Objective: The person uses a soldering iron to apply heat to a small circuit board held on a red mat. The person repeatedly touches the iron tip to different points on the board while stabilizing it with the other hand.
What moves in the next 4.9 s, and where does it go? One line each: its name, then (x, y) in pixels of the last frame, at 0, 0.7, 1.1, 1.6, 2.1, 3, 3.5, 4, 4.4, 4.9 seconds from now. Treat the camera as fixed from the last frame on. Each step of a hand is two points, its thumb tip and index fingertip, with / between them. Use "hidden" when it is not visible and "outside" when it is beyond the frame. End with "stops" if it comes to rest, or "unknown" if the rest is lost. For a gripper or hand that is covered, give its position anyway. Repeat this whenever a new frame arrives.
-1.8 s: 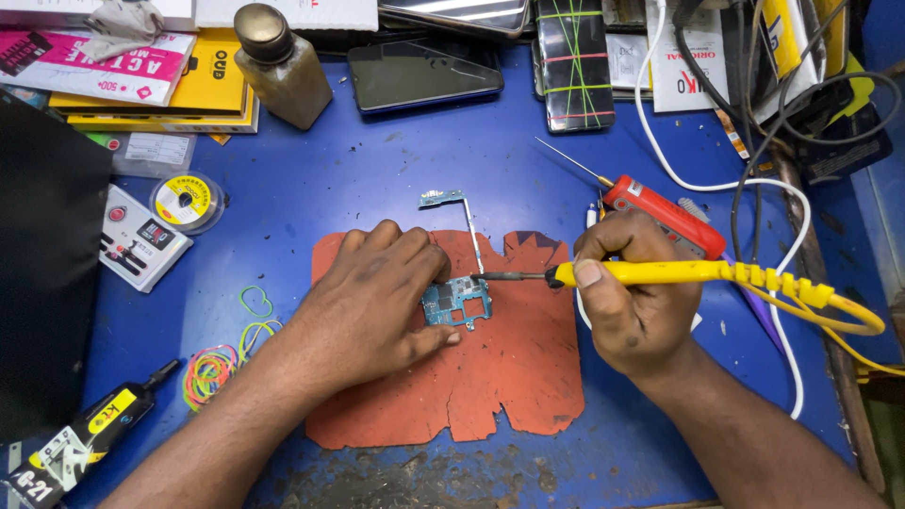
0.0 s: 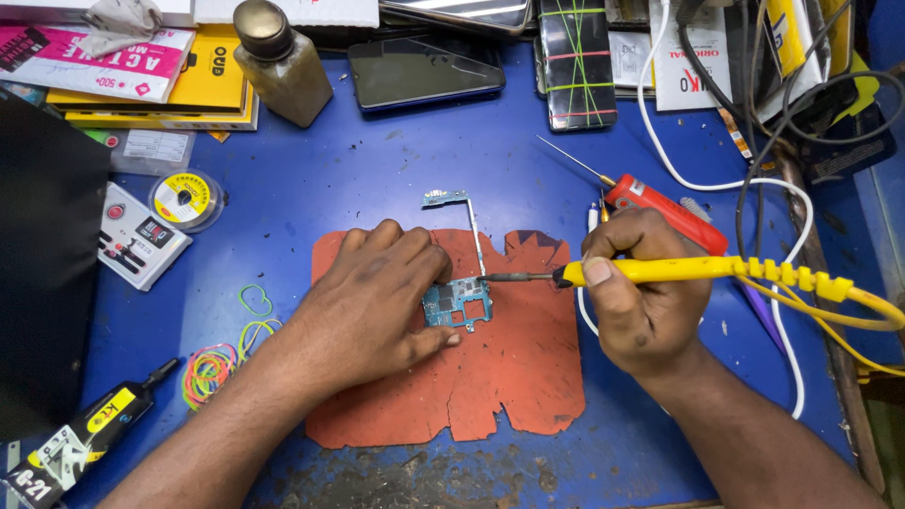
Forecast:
yellow soldering iron: (660, 270) (656, 272) (652, 275) (649, 276) (647, 275) stops
right hand: (593, 256)/(601, 262) (590, 258)/(595, 265) (586, 260)/(591, 266) (584, 262)/(589, 267) (582, 262)/(585, 266) stops

